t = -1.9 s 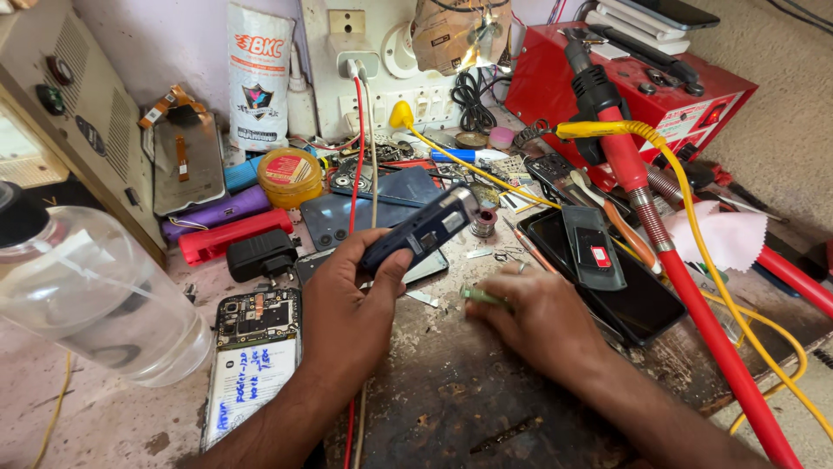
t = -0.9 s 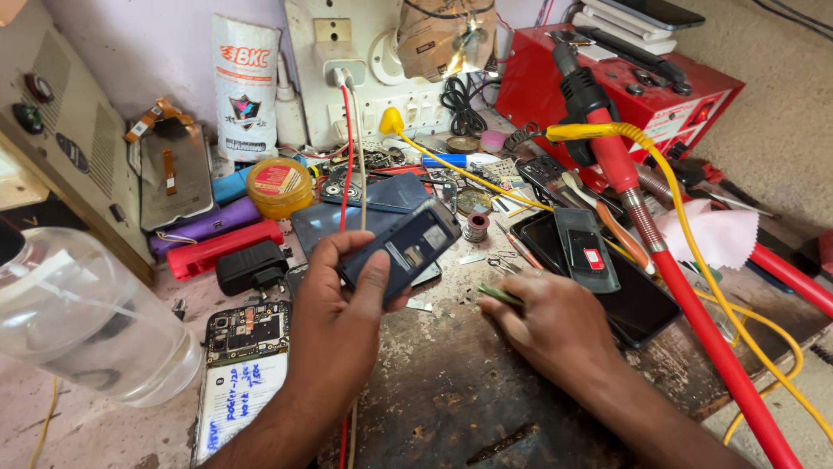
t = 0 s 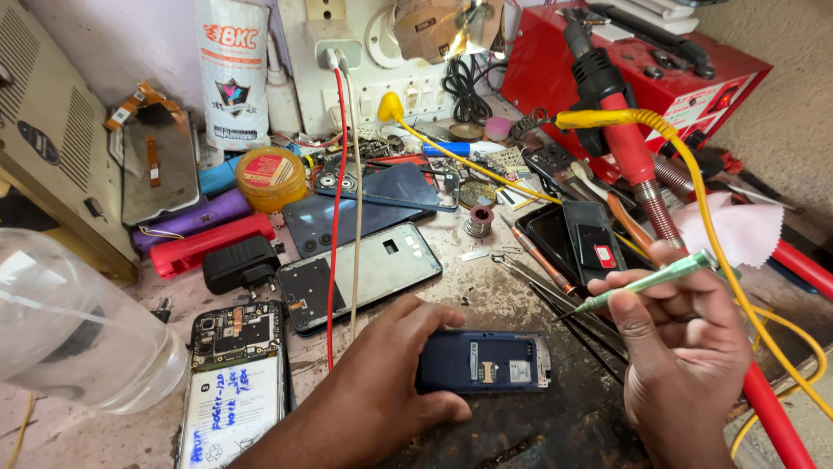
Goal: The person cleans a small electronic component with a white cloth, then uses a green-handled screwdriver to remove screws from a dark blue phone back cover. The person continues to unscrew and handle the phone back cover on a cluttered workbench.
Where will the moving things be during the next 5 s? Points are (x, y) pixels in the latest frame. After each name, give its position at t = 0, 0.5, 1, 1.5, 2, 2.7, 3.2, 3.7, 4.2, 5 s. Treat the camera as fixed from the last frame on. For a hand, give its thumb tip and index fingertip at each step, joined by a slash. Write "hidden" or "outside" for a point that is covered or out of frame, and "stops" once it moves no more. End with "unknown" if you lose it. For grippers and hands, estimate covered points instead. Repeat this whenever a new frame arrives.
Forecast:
dark blue keypad phone: (482, 362) (475, 356) (460, 348) (462, 349) (461, 349) (460, 350) (459, 345) (451, 334) (450, 331) (415, 256)
green-handled screwdriver: (638, 285) (620, 289) (585, 318) (581, 330) (568, 329) (592, 307) (625, 290) (539, 315) (601, 300) (491, 280)
left hand: (467, 418)/(461, 324) (463, 396)/(441, 281) (444, 386)/(435, 318) (441, 392)/(436, 321) (440, 389)/(434, 322) (443, 389)/(436, 320) (436, 389)/(428, 318) (435, 361)/(415, 312) (428, 299)/(414, 339) (368, 234)/(384, 274)
right hand: (616, 296)/(654, 257) (601, 304)/(682, 242) (567, 339)/(639, 280) (559, 353)/(630, 304) (559, 362)/(608, 306) (580, 343)/(642, 276) (598, 317)/(656, 245) (522, 328)/(530, 316) (572, 299)/(565, 290) (480, 294)/(490, 286)

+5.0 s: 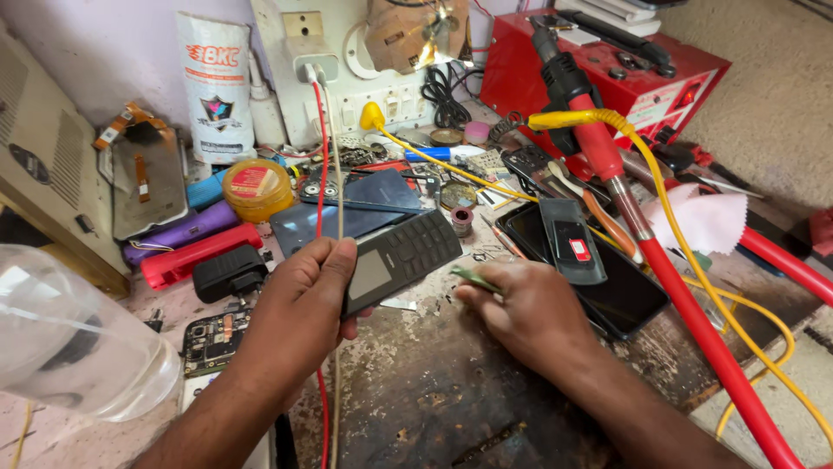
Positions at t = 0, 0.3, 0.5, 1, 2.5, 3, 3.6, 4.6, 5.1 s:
dark blue keypad phone: (398, 259) (389, 237) (383, 236) (392, 245) (440, 295) (440, 296) (429, 289) (439, 302) (443, 298)
green-handled screwdriver: (476, 280) (472, 286) (454, 268) (496, 246) hidden (518, 264) stops
left hand: (351, 240)/(369, 277) (331, 232)/(357, 261) (326, 233)/(352, 261) (354, 245)/(366, 267) (413, 311)/(395, 219) (426, 315)/(397, 222) (417, 311)/(390, 220) (429, 313)/(402, 228) (434, 320)/(404, 227)
right hand: (465, 294)/(476, 286) (456, 299)/(463, 286) (437, 287)/(444, 279) (476, 262)/(478, 249) (490, 366)/(492, 323) (479, 366)/(489, 308) (537, 340)/(547, 330) (453, 385)/(464, 300) (464, 381)/(467, 326)

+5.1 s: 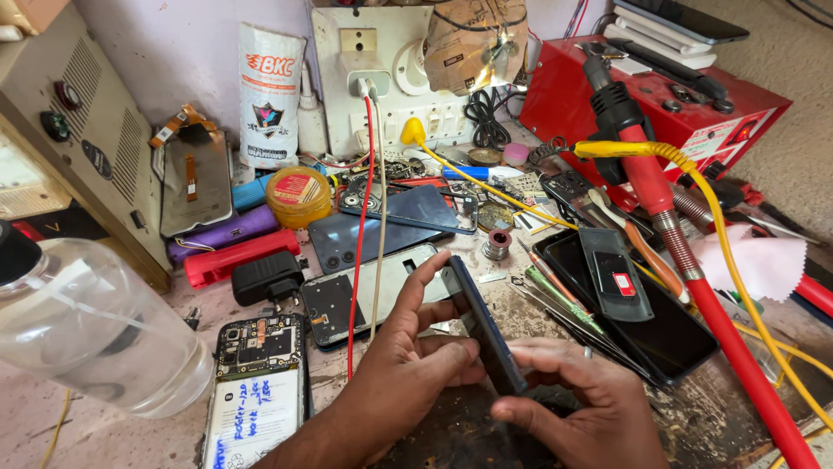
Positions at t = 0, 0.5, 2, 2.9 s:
left hand: (478, 350)/(448, 249) (486, 354)/(447, 265) (490, 401)/(460, 265) (494, 395)/(456, 264)
right hand: (499, 414)/(505, 356) (525, 407)/(519, 379) (505, 415)/(523, 324) (512, 402)/(532, 338)

